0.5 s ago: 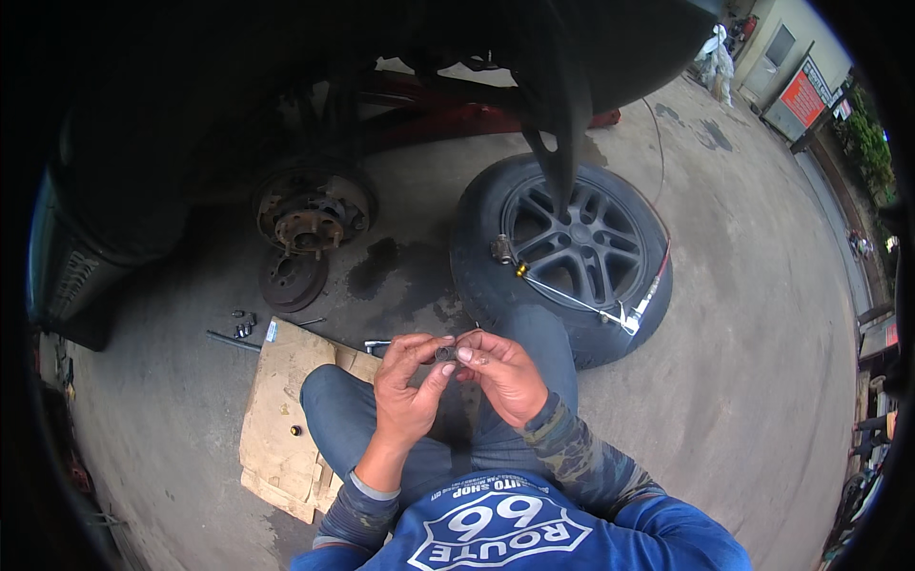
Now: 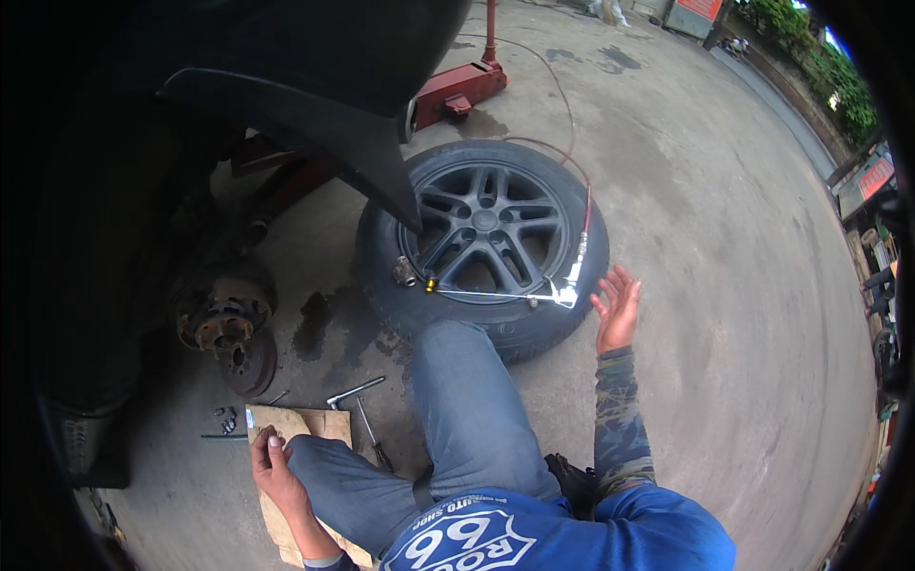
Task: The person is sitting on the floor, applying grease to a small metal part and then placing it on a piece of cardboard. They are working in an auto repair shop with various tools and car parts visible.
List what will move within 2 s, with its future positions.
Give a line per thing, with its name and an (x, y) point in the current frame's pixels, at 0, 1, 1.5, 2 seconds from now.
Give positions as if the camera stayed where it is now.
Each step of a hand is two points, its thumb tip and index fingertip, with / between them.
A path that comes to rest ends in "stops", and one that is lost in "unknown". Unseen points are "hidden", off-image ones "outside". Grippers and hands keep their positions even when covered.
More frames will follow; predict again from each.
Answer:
small dark metal part: (276, 440) (255, 435) (269, 452) hidden
left hand: (270, 436)/(271, 428) (259, 439)/(258, 433) (272, 448)/(272, 448) (336, 487)/(337, 493)
right hand: (637, 284)/(612, 272) (671, 301)/(649, 273) (556, 250)/(549, 204) (603, 282)/(613, 250)

